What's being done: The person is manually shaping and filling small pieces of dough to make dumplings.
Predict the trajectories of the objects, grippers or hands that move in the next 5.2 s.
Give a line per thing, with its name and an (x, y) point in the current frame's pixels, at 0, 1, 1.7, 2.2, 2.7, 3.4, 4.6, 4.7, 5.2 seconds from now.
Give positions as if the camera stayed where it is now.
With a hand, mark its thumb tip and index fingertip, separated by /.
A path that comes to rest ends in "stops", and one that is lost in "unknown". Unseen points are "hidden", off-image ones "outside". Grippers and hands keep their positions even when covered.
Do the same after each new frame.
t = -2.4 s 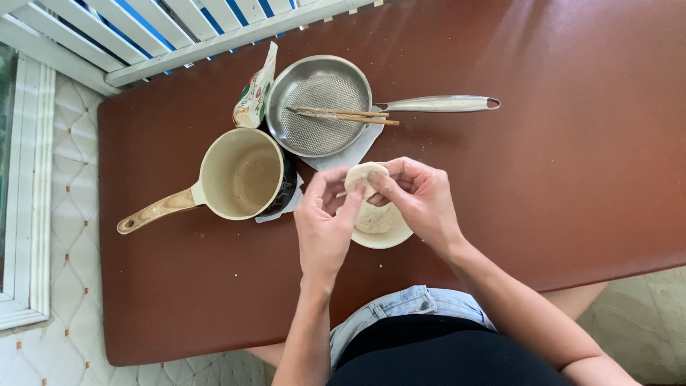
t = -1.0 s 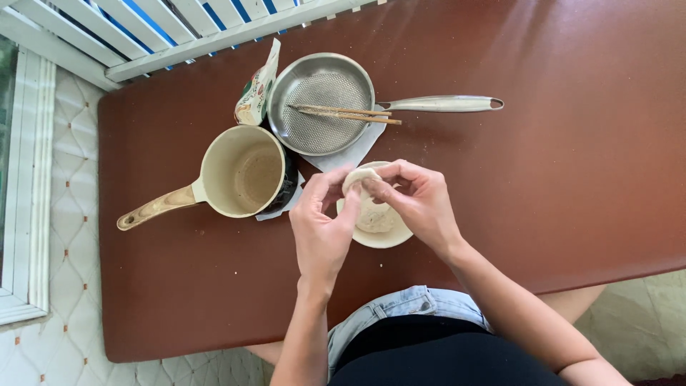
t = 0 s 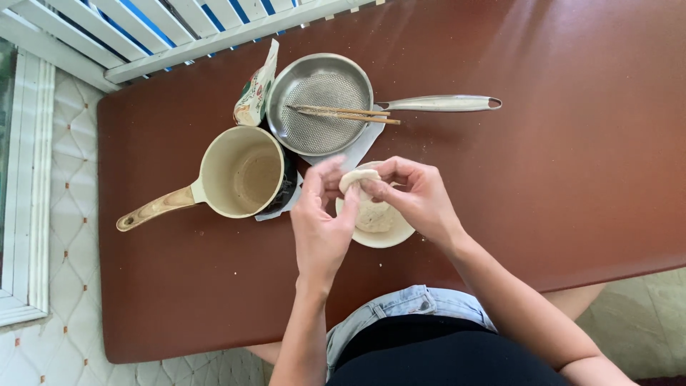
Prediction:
left hand: (356, 187)/(343, 160) (356, 186)/(354, 171) (358, 179)/(343, 154) (360, 183)/(325, 144) (359, 181)/(330, 152) (348, 179)/(347, 165) (363, 186)/(358, 176) stops
right hand: (369, 188)/(363, 174) (367, 184)/(362, 161) (371, 179)/(363, 172) (373, 180)/(368, 173) (370, 184)/(367, 162) (381, 187)/(377, 168) (384, 188)/(387, 179) (384, 188)/(390, 176) (380, 190)/(379, 179)

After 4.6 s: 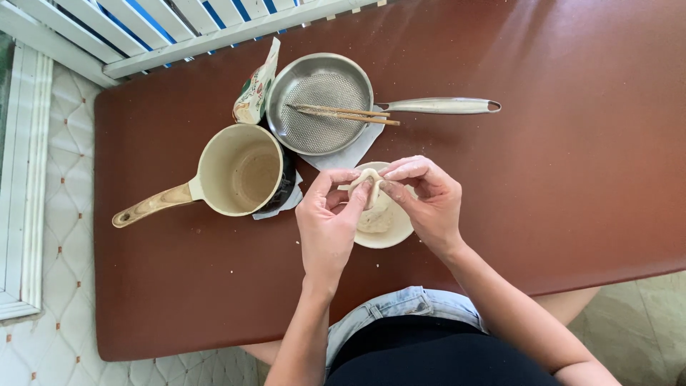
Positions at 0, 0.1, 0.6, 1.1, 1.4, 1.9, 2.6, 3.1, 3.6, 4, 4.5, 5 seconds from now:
small dough dumpling: (368, 186) (367, 186) (366, 191) (365, 193) (366, 194) (364, 201) (362, 196) (362, 197) (367, 198) (365, 200) (365, 201) (363, 184)
thin wooden toothpick: (344, 188) (344, 188) (344, 189) (342, 189) (343, 189) (341, 191) (337, 194) stops
left hand: (365, 186)/(360, 176) (368, 187)/(363, 176) (367, 189)/(365, 177) (357, 190)/(356, 177) (359, 193)/(361, 181) (358, 197)/(358, 178) (357, 195)/(343, 163) (364, 200)/(354, 169) (369, 198)/(362, 181) (359, 198)/(359, 183) (362, 194)/(361, 187) (359, 190)/(351, 173)
right hand: (386, 188)/(389, 179) (385, 188)/(392, 177) (382, 191)/(381, 179) (389, 188)/(381, 176) (386, 196)/(379, 182) (385, 194)/(388, 191) (379, 195)/(382, 187) (382, 200)/(383, 192) (388, 194)/(386, 189) (392, 199)/(385, 171) (378, 201)/(378, 189) (384, 191)/(386, 183)

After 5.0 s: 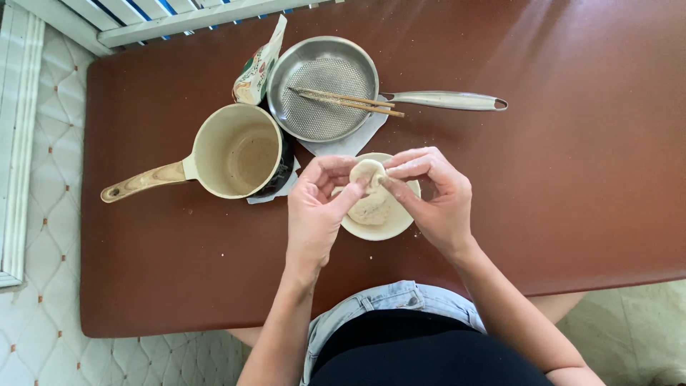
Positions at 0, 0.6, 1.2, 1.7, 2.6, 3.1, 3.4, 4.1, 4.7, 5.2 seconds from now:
small dough dumpling: (368, 175) (368, 188) (369, 185) (373, 186) (368, 189) (374, 181) (383, 174) (378, 188) (373, 183) (374, 182)
left hand: (363, 182)/(356, 163) (366, 186)/(362, 178) (366, 181)/(359, 165) (370, 183)/(364, 165) (362, 191)/(366, 180) (362, 183)/(362, 163) (370, 187)/(366, 163) (366, 187)/(369, 175) (373, 206)/(354, 145) (370, 204)/(341, 136)
right hand: (388, 183)/(392, 176) (382, 195)/(382, 178) (381, 203)/(388, 193) (382, 197)/(382, 177) (378, 204)/(387, 192) (382, 192)/(388, 183) (397, 180)/(405, 176) (388, 198)/(388, 180) (393, 192)/(394, 179) (388, 189)/(394, 182)

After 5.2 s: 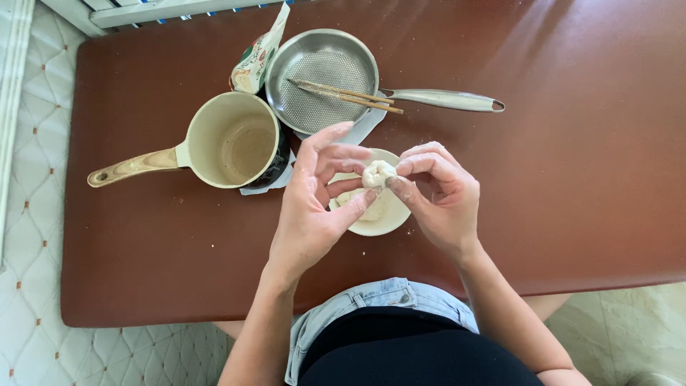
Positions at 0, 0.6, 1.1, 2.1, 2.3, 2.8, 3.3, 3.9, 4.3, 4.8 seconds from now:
small dough dumpling: (378, 175) (376, 175) (376, 179) (365, 164) (367, 170) (361, 172) (368, 165) (370, 160) (364, 156) (363, 164)
left hand: (374, 197)/(349, 126) (363, 195)/(341, 127) (371, 188)/(337, 118) (347, 166)/(359, 157) (350, 169)/(359, 157) (344, 170)/(351, 164) (349, 170)/(357, 160) (359, 176)/(355, 160) (355, 173)/(348, 146) (357, 176)/(353, 167)
right hand: (391, 184)/(398, 176) (390, 188)/(393, 179) (393, 190)/(401, 180) (369, 191)/(372, 154) (365, 188)/(366, 160) (368, 189)/(370, 164) (376, 183)/(376, 159) (379, 175)/(378, 147) (382, 170)/(376, 136) (372, 176)/(368, 149)

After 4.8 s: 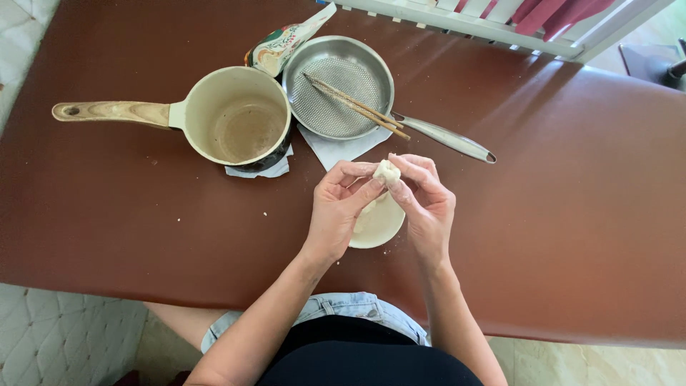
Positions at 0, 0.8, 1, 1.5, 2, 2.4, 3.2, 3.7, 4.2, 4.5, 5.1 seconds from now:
small dough dumpling: (387, 173) (347, 124) (330, 118) (328, 120) (334, 114) (334, 114) (331, 115) (329, 118) (330, 118) (335, 117) (335, 117)
left hand: (376, 183)/(373, 174) (321, 171)/(333, 166) (313, 183)/(326, 178) (313, 184)/(326, 181) (307, 183)/(321, 179) (310, 183)/(324, 180) (303, 185)/(316, 181) (302, 187)/(314, 182) (301, 186)/(314, 181) (301, 186)/(313, 181) (310, 188)/(314, 181)
right hand: (391, 187)/(392, 160) (346, 133)/(350, 111) (332, 125)/(328, 104) (333, 126)/(329, 111) (370, 112)/(371, 93) (378, 120)/(378, 106) (333, 121)/(329, 105) (327, 119)/(329, 113) (330, 122)/(324, 111) (335, 127)/(331, 101) (378, 194)/(381, 177)

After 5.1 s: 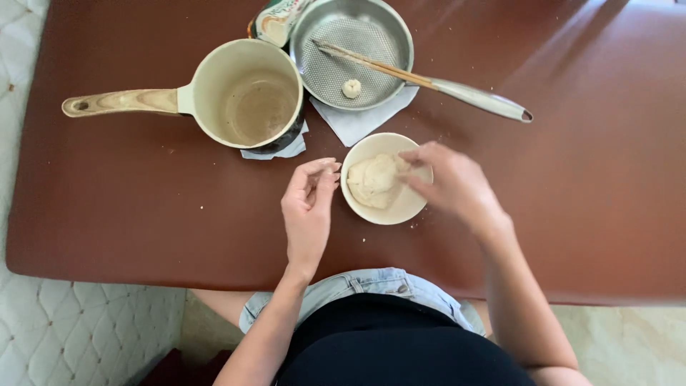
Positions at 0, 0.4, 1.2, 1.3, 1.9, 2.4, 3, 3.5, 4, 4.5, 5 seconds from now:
large lump of dough: (374, 180) (379, 181) (386, 188) (382, 187) (387, 195) (387, 196) (391, 175) (401, 182) (391, 191) (395, 184) (394, 195)
small piece of dough: hidden hidden hidden hidden hidden (419, 167) (418, 163) (411, 169) (416, 182) (424, 139) (397, 151)
thin wooden toothpick: (338, 170) (341, 168) (342, 160) (339, 161) (347, 153) (343, 155) (340, 148) (353, 147) (365, 146) (352, 146) hidden
left hand: (329, 171)/(333, 164) (368, 204)/(373, 176) (374, 193)/(377, 182) (382, 201)/(374, 180) (393, 198)/(390, 182) (390, 194)/(386, 182) (402, 195)/(392, 143) (398, 183)/(400, 169) (396, 192)/(399, 187) (386, 189)/(394, 172) (395, 156)/(396, 137)
right hand: (402, 174)/(404, 155) (383, 195)/(400, 170) (404, 181)/(399, 170) (398, 183)/(390, 163) (399, 187)/(396, 175) (420, 163)/(415, 157) (425, 161)/(417, 152) (420, 190)/(411, 147) (416, 190)/(414, 182) (439, 155)/(418, 142) (400, 175)/(413, 160)

